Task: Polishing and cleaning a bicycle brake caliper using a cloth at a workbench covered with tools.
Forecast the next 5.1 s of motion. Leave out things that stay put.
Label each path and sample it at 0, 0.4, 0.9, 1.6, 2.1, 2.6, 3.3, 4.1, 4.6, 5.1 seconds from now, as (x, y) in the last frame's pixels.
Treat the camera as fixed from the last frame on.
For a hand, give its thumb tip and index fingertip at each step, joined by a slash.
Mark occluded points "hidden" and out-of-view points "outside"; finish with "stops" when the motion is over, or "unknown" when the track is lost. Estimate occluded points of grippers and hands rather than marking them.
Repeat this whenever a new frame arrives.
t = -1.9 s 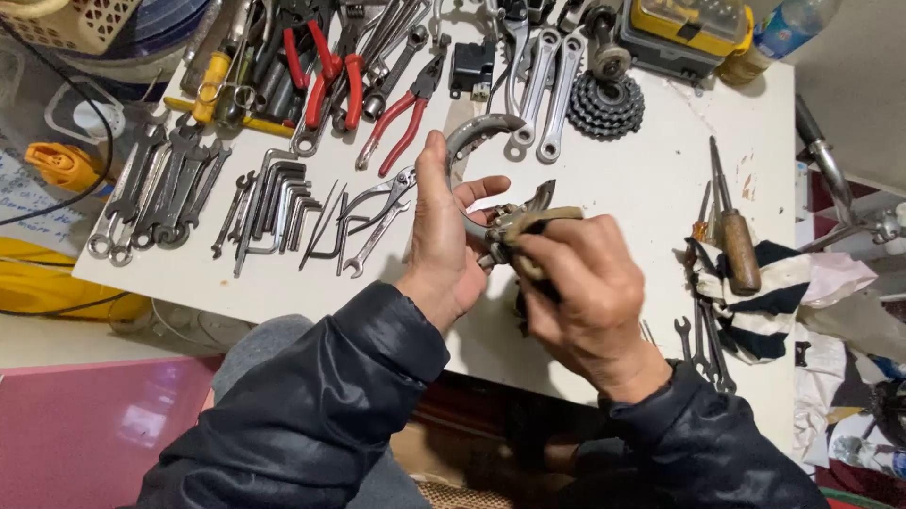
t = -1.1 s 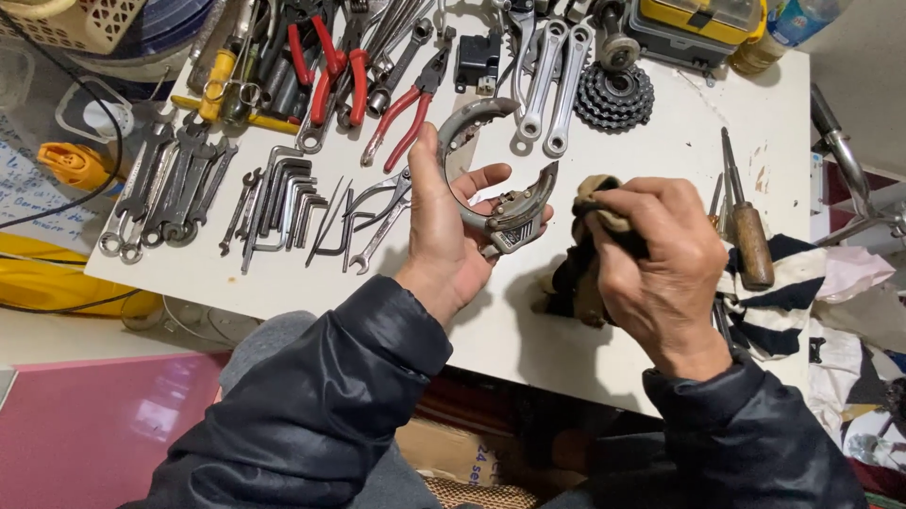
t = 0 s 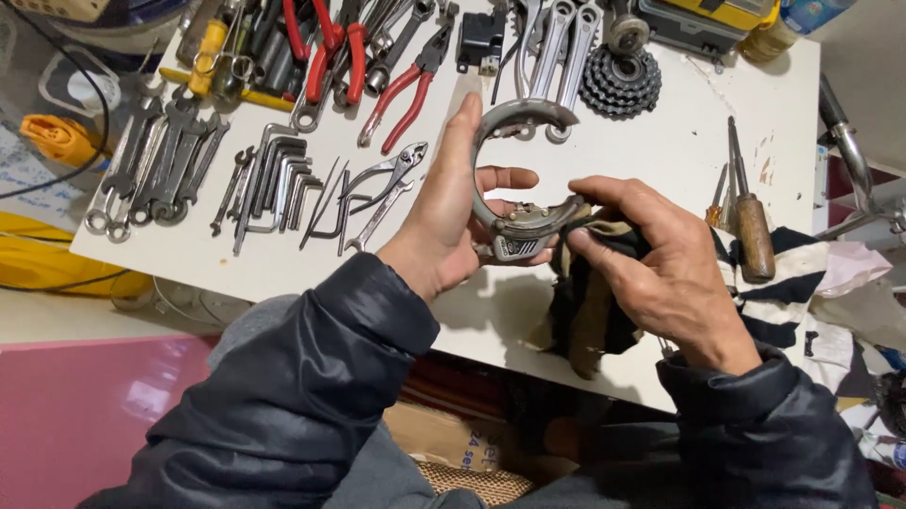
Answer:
curved gray metal caliper (ring-shaped bicycle part): (505, 188) (519, 180) (538, 160) (538, 162) (537, 161) (539, 164) (540, 165) (545, 170) (539, 192) (547, 219)
black and tan cloth: (592, 290) (595, 297) (583, 299) (576, 300) (570, 303) (566, 303) (574, 295) (630, 229) (609, 178) (585, 210)
left hand: (466, 97)/(496, 104) (486, 112)/(533, 161) (515, 122)/(547, 149) (515, 119)/(552, 150) (514, 117)/(547, 143) (514, 116)/(545, 137) (514, 109)/(554, 132) (470, 87)/(558, 172) (507, 108)/(547, 224) (543, 137)/(564, 246)
right hand: (578, 232)/(573, 185) (581, 238)/(582, 210) (568, 246)/(576, 223) (555, 253)/(563, 230) (547, 256)/(552, 226) (542, 263)/(551, 244) (585, 283)/(581, 246) (639, 224)/(649, 199) (618, 196)/(622, 152) (591, 153)/(584, 150)

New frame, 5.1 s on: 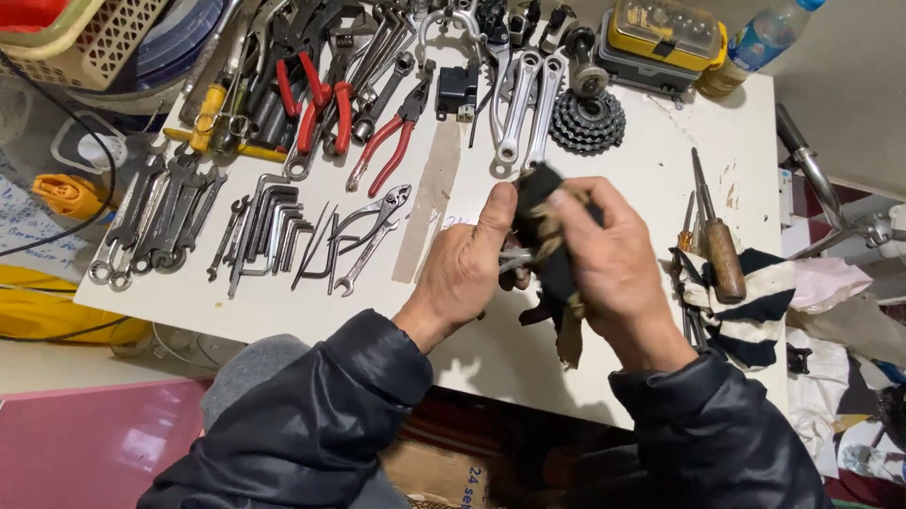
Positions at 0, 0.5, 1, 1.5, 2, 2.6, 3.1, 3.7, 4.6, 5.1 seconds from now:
curved gray metal caliper (ring-shaped bicycle part): (515, 259) (501, 256) (522, 267) (524, 240) (462, 178) (463, 174) (472, 183) (488, 217) (494, 223) (497, 214)
black and tan cloth: (552, 247) (561, 242) (553, 227) (598, 244) (478, 322) (570, 228) (628, 215) (577, 215) (592, 206) (526, 262)
left hand: (503, 187)/(535, 281) (487, 178)/(521, 274) (515, 202)/(506, 272) (454, 175)/(506, 261) (350, 118)/(454, 197) (355, 126)/(448, 198) (378, 130)/(460, 207) (432, 154)/(492, 236) (448, 154)/(510, 241) (453, 166)/(495, 232)
right hand: (552, 196)/(547, 194) (570, 223)/(566, 196) (564, 237)/(568, 203) (629, 194)/(623, 190) (443, 339)/(430, 305) (579, 238)/(577, 204) (632, 212)/(643, 181) (569, 212)/(583, 168) (588, 204)/(617, 167) (529, 280)/(515, 237)

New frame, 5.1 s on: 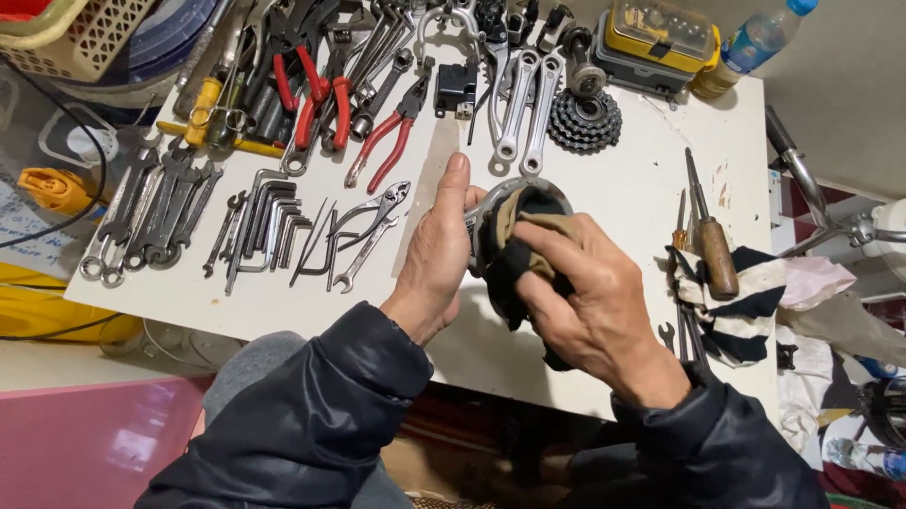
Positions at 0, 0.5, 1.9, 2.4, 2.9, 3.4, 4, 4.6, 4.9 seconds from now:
curved gray metal caliper (ring-shaped bicycle part): (498, 206) (496, 209) (487, 182) (492, 173) (486, 174) (490, 177) (489, 177) (487, 167) (501, 174)
black and tan cloth: (527, 254) (533, 271) (482, 287) (485, 281) (483, 288) (489, 287) (497, 278) (512, 259) (515, 255)
left hand: (454, 158)/(496, 224) (448, 151)/(505, 219) (440, 160)/(489, 200) (449, 162)/(493, 198) (442, 160)/(488, 201) (453, 164)/(497, 201) (453, 156)/(507, 174) (482, 176)/(506, 190) (481, 186)/(508, 181)
right hand: (529, 272)/(516, 230) (546, 298)/(524, 261) (484, 336)/(481, 256) (487, 331)/(483, 248) (490, 336)/(480, 252) (496, 337)/(489, 252) (504, 323)/(511, 224) (513, 303)/(513, 235) (511, 294)/(509, 239)

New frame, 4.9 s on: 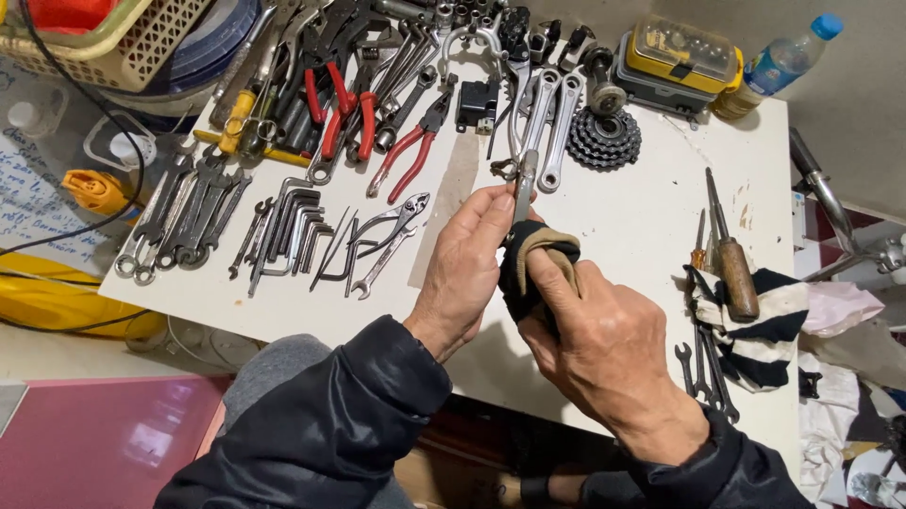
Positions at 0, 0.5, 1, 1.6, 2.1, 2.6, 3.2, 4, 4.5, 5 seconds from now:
curved gray metal caliper (ring-shaped bicycle part): (524, 187) (531, 194) (536, 197) (542, 198) (544, 199) (545, 198) (523, 210) (530, 236) (525, 236) (525, 244)
black and tan cloth: (535, 266) (538, 271) (554, 248) (557, 252) (561, 250) (561, 266) (578, 269) (597, 253) (612, 278) (605, 288)
left hand: (505, 198)/(531, 194) (515, 201)/(534, 203) (524, 209)/(542, 210) (530, 216)/(546, 213) (533, 217)/(551, 218) (532, 219)/(551, 219) (526, 201)/(532, 225) (525, 209)/(537, 233) (516, 194)/(533, 226) (506, 197)/(525, 231)
right hand: (529, 305)/(530, 250) (535, 304)/(535, 253) (549, 286)/(555, 233) (556, 287)/(561, 231) (558, 292)/(563, 218) (563, 303)/(551, 219) (580, 281)/(570, 222) (584, 234)/(589, 202) (604, 258)/(598, 239) (591, 253)/(595, 249)

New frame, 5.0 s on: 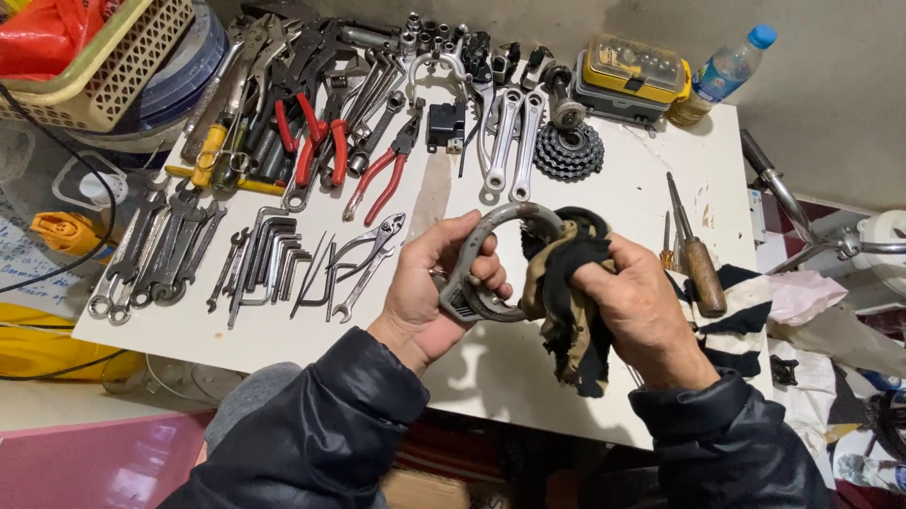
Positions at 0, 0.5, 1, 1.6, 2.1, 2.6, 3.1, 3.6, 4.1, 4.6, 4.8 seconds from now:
curved gray metal caliper (ring-shaped bicycle part): (493, 257) (517, 252) (507, 223) (507, 220) (506, 233) (478, 221) (487, 229) (491, 240) (495, 249) (501, 246) (507, 249)
black and tan cloth: (571, 294) (603, 300) (595, 287) (562, 305) (578, 296) (535, 299) (545, 317) stops
left hand: (471, 214)/(492, 245) (493, 215)/(516, 225) (483, 212)/(503, 221) (483, 213)/(502, 216) (508, 229)/(502, 239) (488, 233)/(469, 236) (497, 249)/(474, 251) (505, 254)/(515, 229) (507, 263)/(518, 240) (520, 275)/(525, 234) (526, 281)/(537, 243)
right hand: (555, 262)/(558, 258) (594, 264)/(595, 262) (615, 244)/(595, 259) (578, 274)/(565, 259) (594, 264)/(596, 252) (553, 295)/(564, 265) (511, 299)/(544, 236) (513, 300)/(554, 232) (520, 286)/(550, 236) (552, 254)/(556, 234) (566, 242)/(569, 245)

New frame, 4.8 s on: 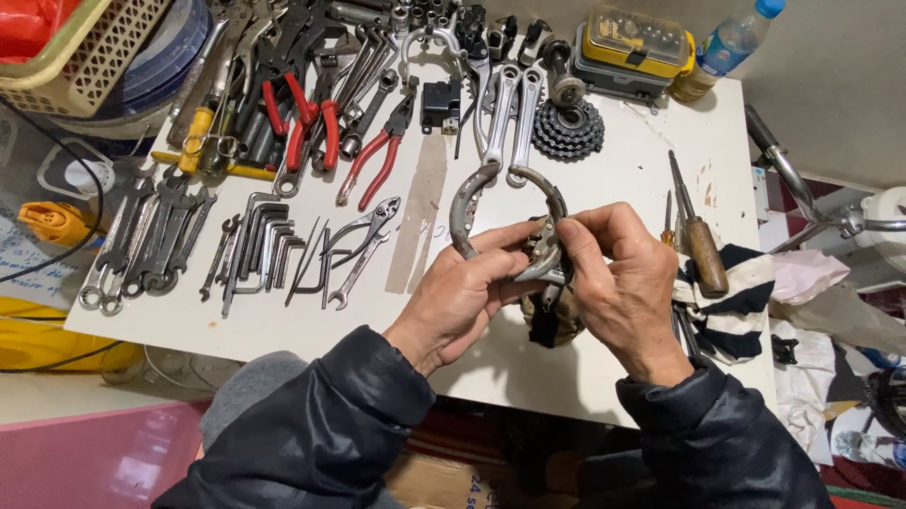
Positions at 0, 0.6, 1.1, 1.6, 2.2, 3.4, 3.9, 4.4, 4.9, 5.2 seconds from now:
curved gray metal caliper (ring-shaped bicycle part): (507, 230) (520, 247) (504, 228) (491, 229) (487, 226) (490, 218) (491, 217) (495, 212) (479, 205) (471, 203)
black and tan cloth: (551, 311) (551, 311) (551, 311) (544, 286) (567, 278) (552, 290) (552, 290) (552, 290) (560, 282) (593, 246)
left hand: (527, 262)/(537, 223) (532, 274)/(544, 241) (543, 267)/(529, 230) (530, 250)/(511, 235) (508, 241)/(507, 229) (513, 235)/(521, 218) (517, 234)/(524, 217) (514, 234)/(511, 219) (485, 231)/(496, 221) (480, 230)/(489, 226)
right hand: (568, 221)/(571, 225) (568, 220)/(570, 209) (565, 233)/(574, 207) (550, 306)/(549, 270) (562, 294)/(573, 243) (489, 298)/(547, 210) (492, 297)/(541, 212) (496, 294)/(560, 209) (563, 315)/(579, 257) (606, 254)/(614, 231)

